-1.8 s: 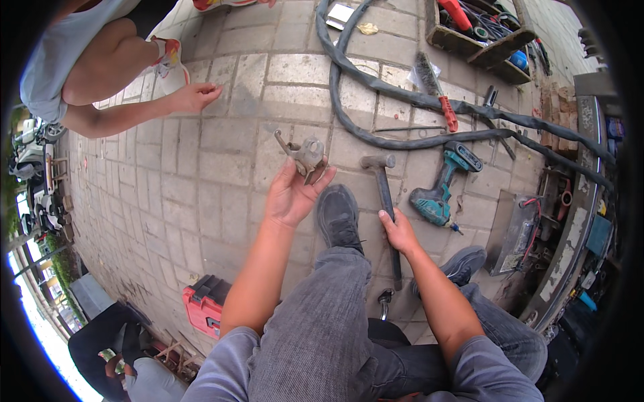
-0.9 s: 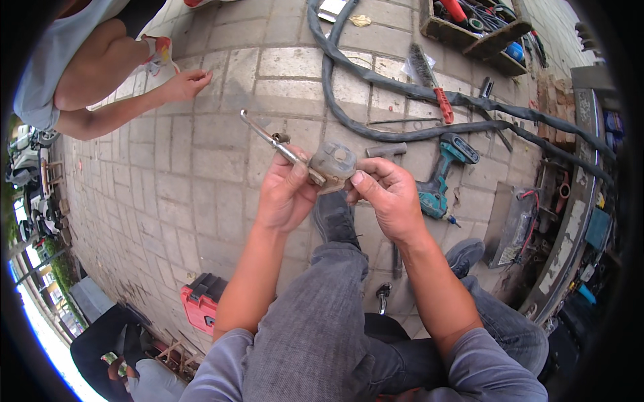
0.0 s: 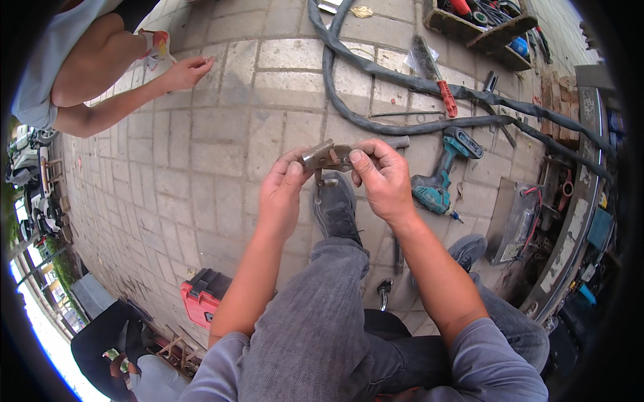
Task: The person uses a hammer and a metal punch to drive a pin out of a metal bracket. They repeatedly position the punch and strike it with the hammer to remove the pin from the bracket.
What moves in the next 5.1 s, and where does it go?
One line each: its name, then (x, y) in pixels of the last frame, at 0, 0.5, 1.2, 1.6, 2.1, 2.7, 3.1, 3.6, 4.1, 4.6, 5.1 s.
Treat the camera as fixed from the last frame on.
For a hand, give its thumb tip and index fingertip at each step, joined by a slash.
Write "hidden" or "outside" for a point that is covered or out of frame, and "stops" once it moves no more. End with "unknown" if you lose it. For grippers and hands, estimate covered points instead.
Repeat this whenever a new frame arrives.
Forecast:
hammer with long dark handle: (397, 236) (397, 236) (397, 236) (390, 188) (393, 189) (373, 192) (379, 204) (391, 205) (364, 210) (360, 207) (355, 213)
metal bracket with rod: (325, 158) (321, 163) (305, 158) (297, 147) (300, 146) (310, 144) (306, 143) (314, 153) (314, 151) (324, 169) (322, 174)
left hand: (295, 158)/(306, 151) (308, 169)/(308, 150) (298, 158)/(295, 150) (289, 141)/(286, 144) (288, 155)/(278, 156) (298, 166)/(293, 164) (297, 136)/(294, 132) (309, 159)/(306, 161) (315, 161)/(307, 147) (318, 170)/(317, 162) (307, 174)/(307, 166)
right hand: (353, 154)/(350, 155) (344, 158)/(341, 164) (372, 166)/(376, 165) (382, 194)/(398, 175) (390, 196)/(402, 191) (364, 187)/(370, 184) (366, 194)/(369, 193) (377, 190)/(380, 193) (353, 189)/(361, 191) (353, 194)/(362, 200) (349, 203)/(360, 207)

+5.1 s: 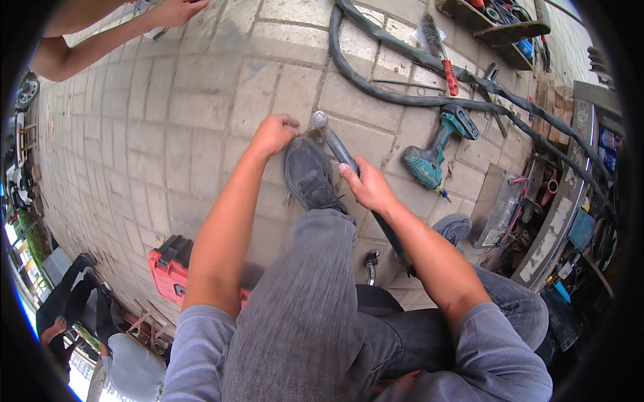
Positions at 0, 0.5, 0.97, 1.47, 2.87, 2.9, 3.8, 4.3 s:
hammer with long dark handle: (355, 173) (344, 170) (343, 162) (346, 162) (376, 179) (376, 179) (363, 180) (370, 181)
metal bracket with rod: (311, 136) hidden hidden hidden (321, 145) (321, 145) (328, 145) (332, 145)
left hand: (295, 134)/(295, 125) (287, 129)/(287, 121) (286, 131)/(290, 133) (284, 129)/(286, 136) (297, 132)/(298, 133) (297, 132)/(298, 134) (301, 127)/(300, 124) (300, 123)/(298, 121)
right hand: (341, 166)/(350, 172) (335, 168)/(349, 171) (335, 162)/(348, 166) (338, 162)/(353, 165) (364, 170)/(372, 184) (363, 173)/(371, 185) (351, 174)/(367, 178) (356, 171)/(370, 180)

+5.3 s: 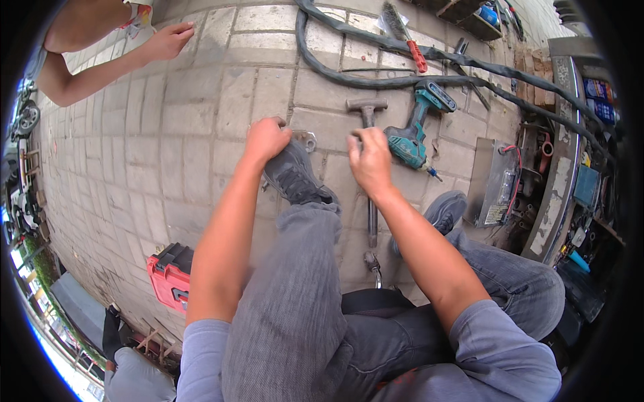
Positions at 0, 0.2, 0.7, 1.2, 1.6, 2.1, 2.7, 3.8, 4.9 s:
hammer with long dark handle: (370, 156) (370, 156) (370, 156) (370, 156) (371, 164) (367, 164) (354, 141) (356, 144) (356, 134)
metal bracket with rod: (303, 140) (305, 139) (286, 94) (289, 100) (306, 107) (306, 104) (308, 102) (308, 101) (304, 93)
left hand: (284, 130)/(282, 122) (290, 138)/(288, 132) (282, 126)/(281, 115) (278, 104)/(271, 84) (285, 106)/(288, 88) (289, 117)/(286, 109) (291, 110)/(274, 118) (292, 108)/(278, 122) (280, 98)/(262, 102)
right hand: (344, 140)/(354, 137) (313, 141)/(319, 142) (318, 100)/(319, 93) (363, 166)/(379, 151) (360, 164)/(364, 165) (354, 158)/(360, 165) (340, 148)/(350, 151) (347, 150)/(356, 154) (372, 147)/(391, 144)

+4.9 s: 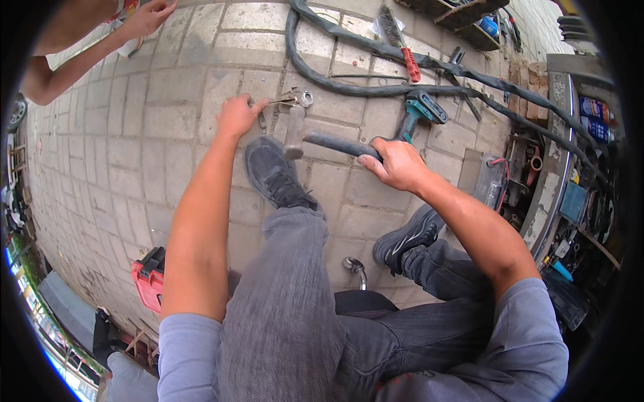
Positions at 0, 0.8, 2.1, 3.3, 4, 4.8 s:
hammer with long dark handle: (344, 147) (329, 149) (348, 137) (355, 133) (371, 109) (442, 189)
metal bracket with rod: (292, 98) (290, 100) (294, 100) (290, 94) (292, 97) (285, 88)
left hand: (267, 104)/(248, 106) (261, 104)/(243, 106) (265, 104)/(247, 104) (265, 102)/(246, 103) (269, 102)/(251, 104) (265, 104)/(263, 97)
right hand: (360, 160)/(379, 157) (337, 160)/(358, 158) (346, 152)/(366, 156) (344, 150)/(365, 155) (359, 124)/(382, 136) (348, 148)/(353, 133)

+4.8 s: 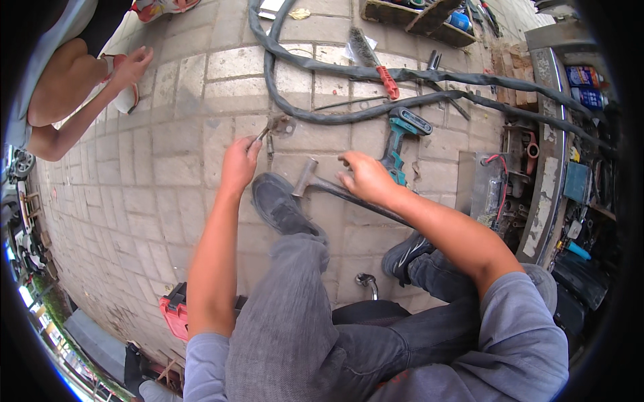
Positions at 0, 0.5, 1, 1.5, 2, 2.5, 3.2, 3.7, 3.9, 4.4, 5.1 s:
hammer with long dark handle: (345, 195) (345, 195) (345, 195) (345, 195) (345, 195) (345, 195) (336, 189) (327, 147) (318, 139) (339, 169) (341, 181)
metal bracket with rod: (275, 127) (282, 181) (277, 191) (273, 193) (274, 190) (269, 187) (254, 142) (264, 145) (272, 152) (277, 162) (274, 162)
left hand: (259, 145)/(257, 138) (271, 202)/(269, 176) (274, 212)/(276, 184) (269, 214)/(273, 187) (269, 212)/(269, 183) (266, 204)/(262, 180) (247, 141)/(245, 139) (256, 149)/(251, 153) (259, 152)/(253, 154) (264, 164)/(258, 168) (262, 164)/(256, 169)
right hand: (340, 175)/(343, 160) (311, 178)/(310, 169) (305, 191)/(305, 183) (300, 196)/(301, 185) (302, 189)/(301, 175) (280, 186)/(274, 183) (336, 200)/(344, 192) (297, 122)/(301, 125) (294, 132)/(298, 135) (312, 146)/(315, 151) (319, 162)/(322, 162)

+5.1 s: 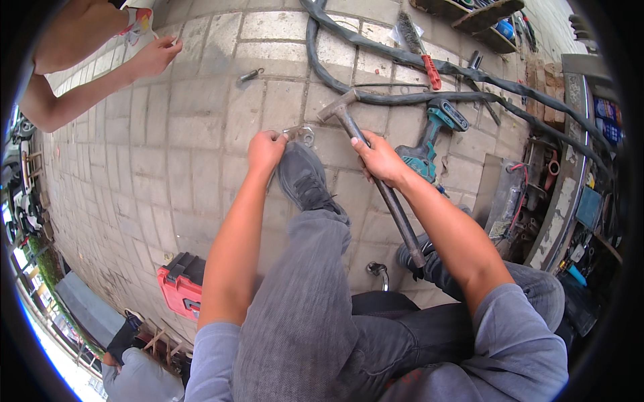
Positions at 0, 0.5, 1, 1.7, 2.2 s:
hammer with long dark handle: (372, 163) (378, 177) stops
metal bracket with rod: (299, 135) (282, 127) (297, 124) (295, 134) (299, 127)
left hand: (285, 135)/(278, 140) (276, 129)/(272, 128) (304, 136)/(300, 129) (270, 155)/(266, 146) (271, 147)/(267, 140)
right hand: (351, 140)/(352, 141) (363, 159)/(367, 159) stops

